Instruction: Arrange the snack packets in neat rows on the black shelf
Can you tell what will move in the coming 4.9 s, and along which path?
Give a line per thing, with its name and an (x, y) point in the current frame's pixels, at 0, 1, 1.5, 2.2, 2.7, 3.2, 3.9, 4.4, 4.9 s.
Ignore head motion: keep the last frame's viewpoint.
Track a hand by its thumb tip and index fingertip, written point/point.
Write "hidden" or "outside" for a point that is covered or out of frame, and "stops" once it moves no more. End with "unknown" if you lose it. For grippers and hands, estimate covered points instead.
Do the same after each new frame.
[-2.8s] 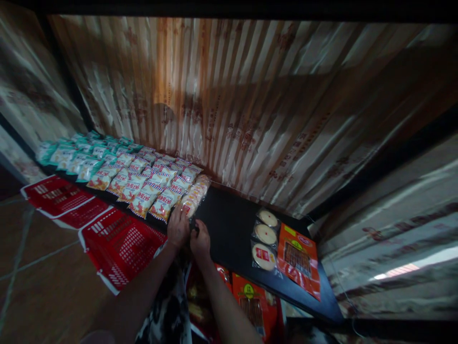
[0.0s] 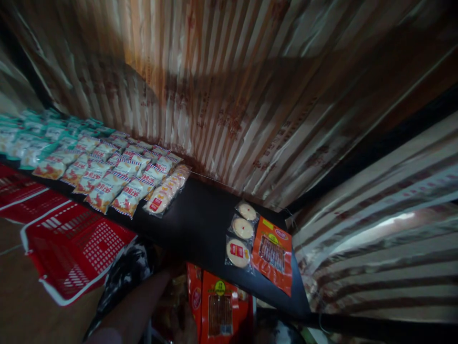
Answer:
round pastry in clear packet with red label: hidden hidden hidden hidden hidden hidden (173, 278) (180, 287) (184, 282)
right hand: (174, 310)/(179, 298) (177, 299)/(175, 294) (180, 296)/(180, 285) (186, 301)/(179, 300) (178, 317)/(183, 292) (176, 317)/(180, 290) (178, 316)/(179, 290) (189, 311)/(190, 292) (186, 313)/(184, 294)

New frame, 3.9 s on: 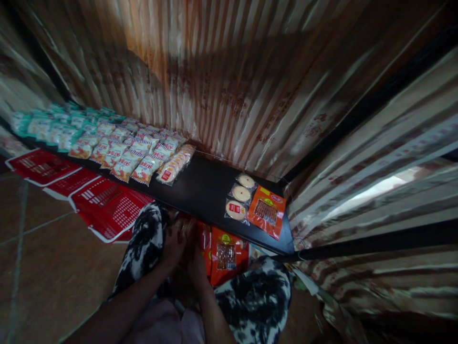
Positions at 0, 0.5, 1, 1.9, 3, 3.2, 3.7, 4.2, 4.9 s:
round pastry in clear packet with red label: (185, 230) (191, 235) (194, 232) (197, 233) (194, 242) (193, 244) (196, 243) stops
left hand: (182, 235)/(182, 228) (189, 249)/(191, 240) (188, 245)/(188, 236) (187, 240)/(190, 233) (187, 235)/(191, 235) (188, 236)/(193, 237) (188, 239)/(193, 237) (197, 252)/(198, 242) (192, 251)/(194, 236)
right hand: (190, 254)/(191, 240) (198, 249)/(199, 239) (197, 250)/(194, 241) (201, 249)/(201, 239) (203, 246)/(204, 240) stops

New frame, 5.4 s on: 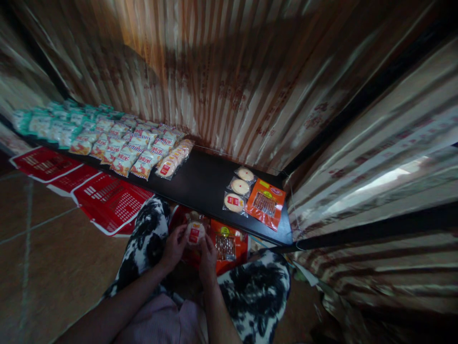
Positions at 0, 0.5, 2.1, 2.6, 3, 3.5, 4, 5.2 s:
round pastry in clear packet with red label: (195, 234) (193, 232) (183, 220) (175, 220) (172, 216) (163, 203) (162, 192) (164, 175)
left hand: (188, 233)/(188, 228) (187, 230)/(186, 228) (176, 221)/(180, 219) unknown
right hand: (203, 238)/(200, 231) (200, 238)/(198, 231) (185, 227)/(188, 221) (171, 229)/(177, 219) (168, 225)/(173, 215) (160, 213)/(165, 204) (164, 201)/(165, 198) (170, 181)/(168, 184)

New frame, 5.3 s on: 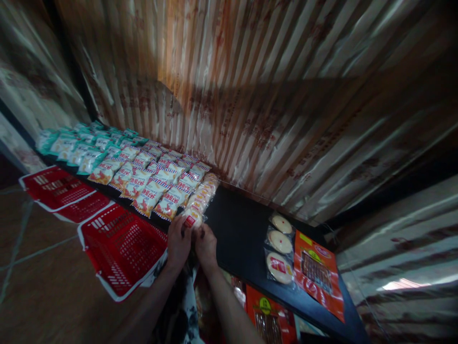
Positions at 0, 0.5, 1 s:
right hand: (199, 228)/(195, 230) (197, 224)/(194, 223) (201, 223)/(204, 216)

